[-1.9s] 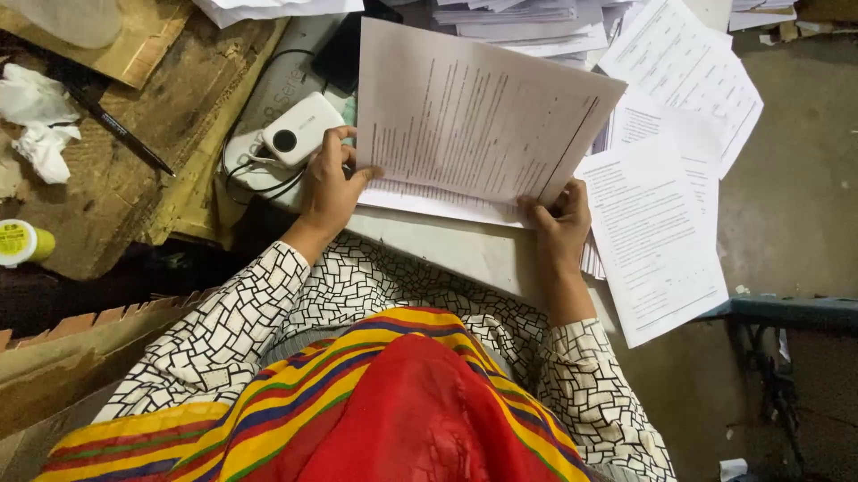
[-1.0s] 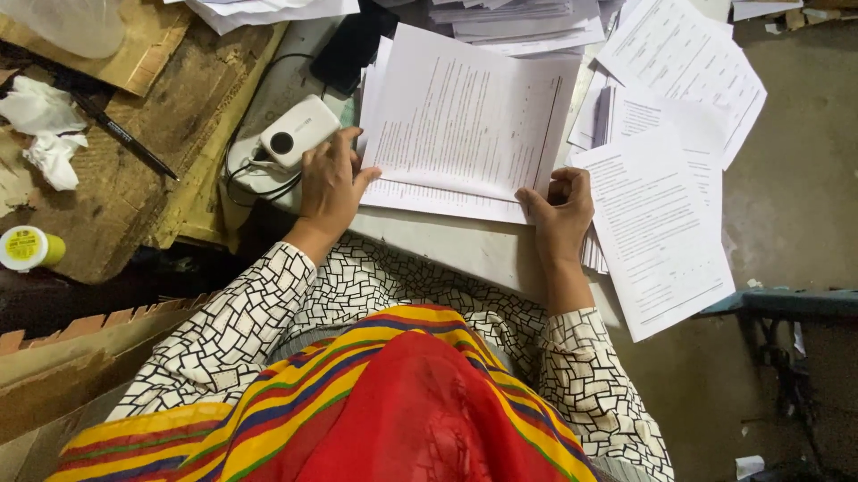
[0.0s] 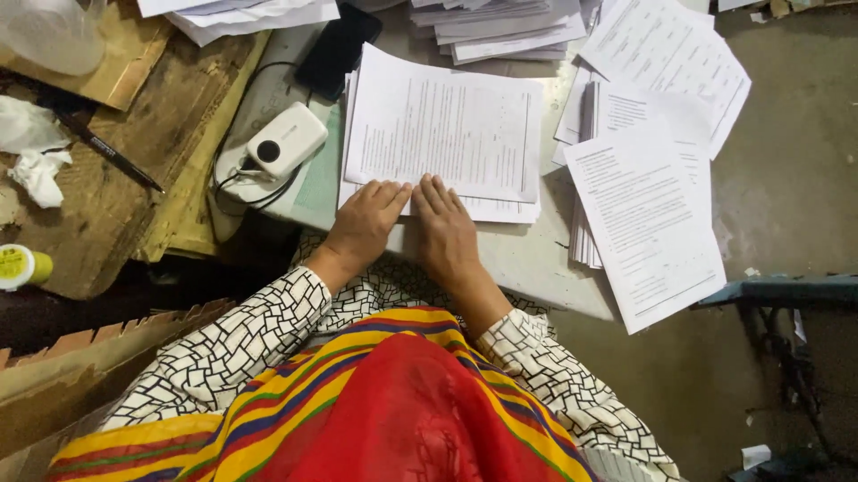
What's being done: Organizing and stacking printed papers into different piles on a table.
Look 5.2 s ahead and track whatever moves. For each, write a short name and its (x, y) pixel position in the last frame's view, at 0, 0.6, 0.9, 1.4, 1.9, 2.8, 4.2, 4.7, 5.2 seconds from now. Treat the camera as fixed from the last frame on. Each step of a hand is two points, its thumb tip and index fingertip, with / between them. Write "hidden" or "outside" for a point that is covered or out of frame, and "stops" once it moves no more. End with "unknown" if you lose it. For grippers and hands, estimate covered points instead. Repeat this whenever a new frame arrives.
folded printed sheet: (444, 127) (444, 126) (443, 129) (443, 126) (437, 151) (448, 160) stops
folded printed sheet: (643, 225) (643, 225) (643, 225) (643, 225) (643, 225) (643, 225) (643, 225) (643, 225) (627, 216)
left hand: (397, 204)/(409, 190) (344, 201)/(359, 185) (355, 182)/(365, 183) (355, 179)/(361, 191) (364, 210)/(360, 216) (409, 209)/(400, 159) (390, 218)/(409, 183) (369, 221)/(394, 186) (377, 217)/(402, 184)
right hand: (422, 220)/(413, 186) (511, 218)/(507, 205) (529, 203)/(524, 207) (522, 194)/(520, 194) (513, 222)/(514, 226) (426, 247)/(469, 184) (470, 215)/(467, 214) (518, 230)/(519, 223) (658, 289)/(711, 299)

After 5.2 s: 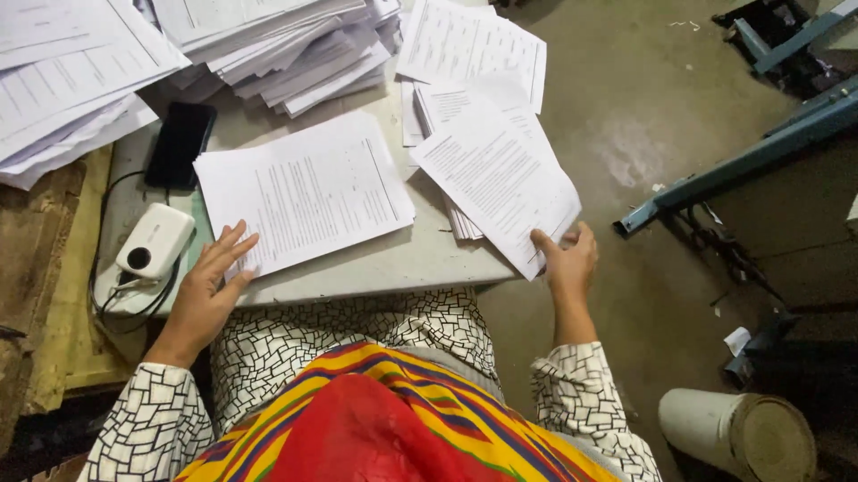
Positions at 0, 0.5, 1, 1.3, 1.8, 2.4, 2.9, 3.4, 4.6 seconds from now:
folded printed sheet: (496, 185) (502, 188) (517, 154) (509, 133) (436, 99) (397, 61) (320, 202) (321, 236) (301, 175)
left hand: (253, 272)/(263, 234) (271, 276)/(278, 239) (298, 254)/(304, 222) (364, 203)/(334, 142) (332, 179)/(323, 170) (262, 156)/(247, 149) (236, 253)/(228, 236) (246, 281)/(243, 269) (223, 254)/(195, 218)
right hand: (537, 234)/(584, 225) (553, 237)/(576, 225) (588, 205)/(599, 216) (589, 187)/(606, 206) (543, 173)/(543, 161) (504, 164)/(520, 143) (385, 188)/(391, 191) (394, 212)/(385, 218) (379, 220)/(390, 204)

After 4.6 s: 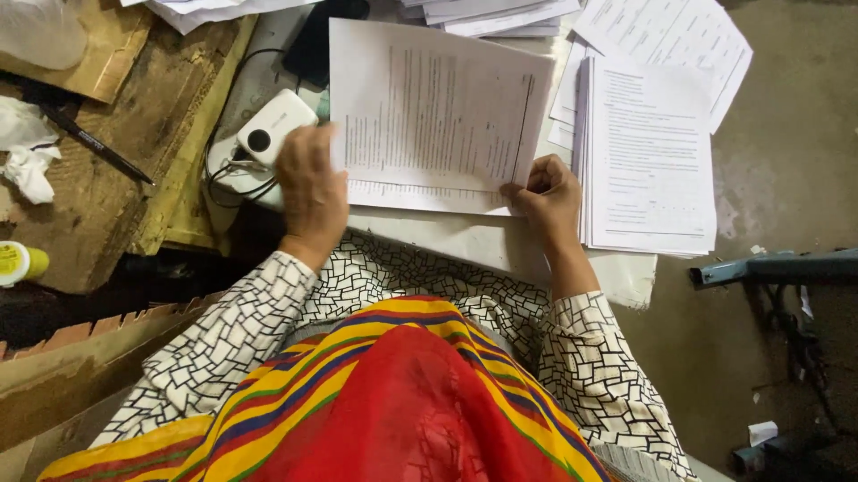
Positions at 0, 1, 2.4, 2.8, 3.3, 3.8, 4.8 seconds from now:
folded printed sheet: (436, 112) (427, 126) (431, 140) (438, 142) stops
left hand: (340, 169)/(333, 125) (419, 208)/(435, 196) (436, 218)/(434, 221) (435, 229)/(448, 216) (440, 227)/(450, 221) (443, 229)/(455, 219) (358, 214)/(354, 193)
right hand: (503, 191)/(522, 179) (501, 186)/(521, 169) (512, 203)/(532, 185) (517, 214)/(532, 199) (513, 210)/(517, 195) (485, 236)/(480, 222) (466, 233)/(453, 216)

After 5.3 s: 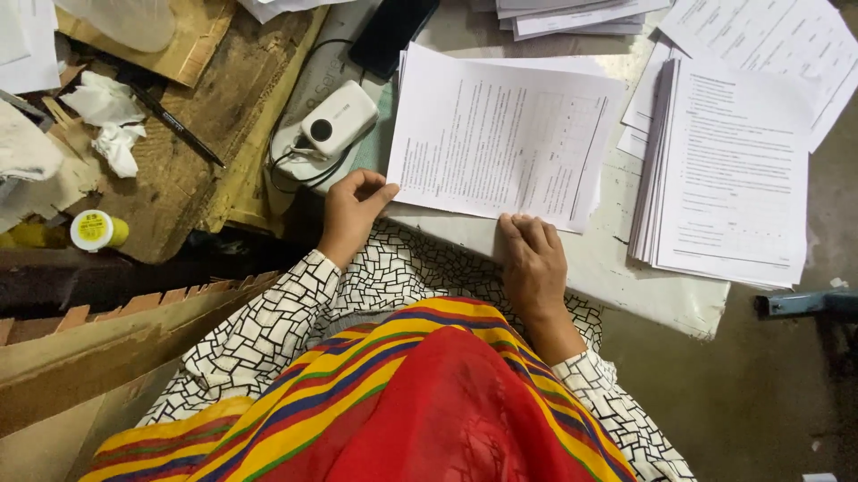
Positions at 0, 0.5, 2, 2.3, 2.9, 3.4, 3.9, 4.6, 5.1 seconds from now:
left hand: (399, 186)/(388, 186) (392, 191)/(383, 193) (442, 230)/(455, 216) (417, 228)/(434, 212) (398, 231)/(415, 213) (386, 250)/(414, 210) (387, 249)/(412, 210) (392, 247)/(414, 209) (390, 198)/(375, 184)
right hand: (515, 238)/(506, 218) (515, 239)/(507, 217) (486, 235)/(478, 221) (532, 235)/(524, 228) (576, 240)/(568, 242) (543, 249)/(536, 232) (452, 241)/(452, 226) (558, 237)/(557, 245) (580, 248)/(575, 235)

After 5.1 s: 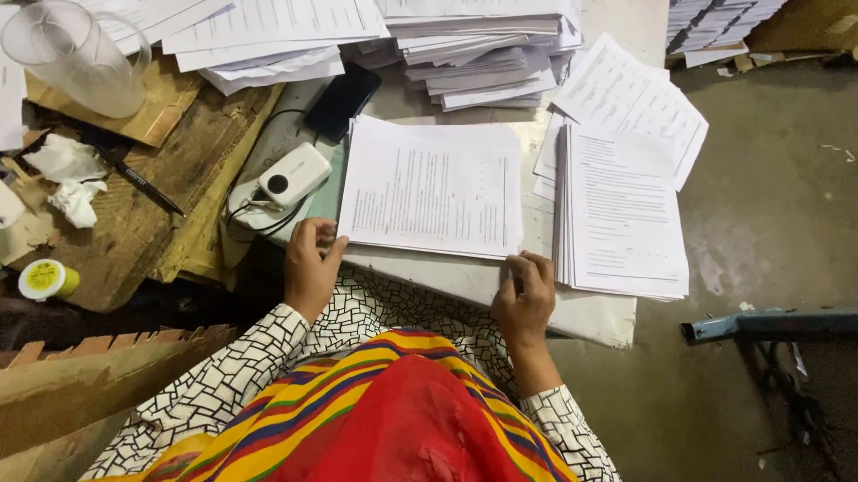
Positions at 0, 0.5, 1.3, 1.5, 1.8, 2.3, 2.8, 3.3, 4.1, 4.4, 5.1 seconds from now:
stack of printed papers: (432, 187) (432, 187) (437, 177) (437, 177) (421, 193) (435, 164) (453, 179) (456, 184) (461, 185) (464, 185) (446, 185)
left hand: (344, 239)/(331, 227) (348, 227)/(335, 210) (390, 196)/(357, 191) (390, 194)/(352, 184) (364, 213)/(351, 207) (364, 220)/(347, 190) (397, 204)/(371, 178) (390, 204)/(365, 175) (375, 232)/(369, 201) (383, 219)/(371, 201) (384, 230)/(355, 202)
right hand: (513, 273)/(507, 262) (511, 251)/(512, 239) (498, 241)/(510, 228) (500, 242)/(518, 224) (560, 240)/(504, 245) (506, 237)/(512, 238) (494, 221)/(513, 211) (487, 222)/(505, 198) (500, 239)/(507, 225) (504, 233)/(508, 224) (508, 238)/(537, 220)

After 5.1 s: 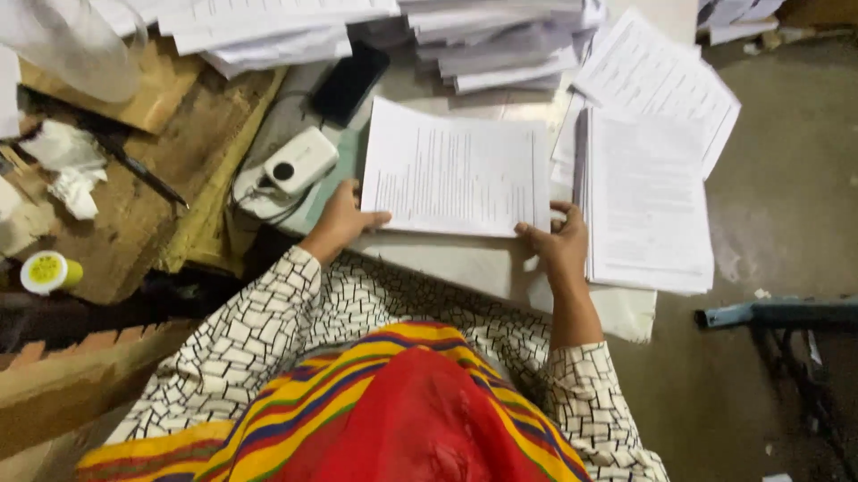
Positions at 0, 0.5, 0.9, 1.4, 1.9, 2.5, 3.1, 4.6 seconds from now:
left hand: (392, 218)/(362, 188) (386, 205)/(362, 156) (409, 222)/(424, 209) (418, 253)/(414, 210) (395, 253)/(386, 206) (403, 263)/(389, 207) (408, 274)/(397, 211) (400, 275)/(392, 218)
right hand: (522, 228)/(553, 209) (521, 220)/(552, 208) (460, 232)/(454, 202) (462, 254)/(457, 212) (509, 245)/(516, 215) (521, 244)/(533, 216) (519, 251)/(525, 229) (669, 247)/(733, 245)

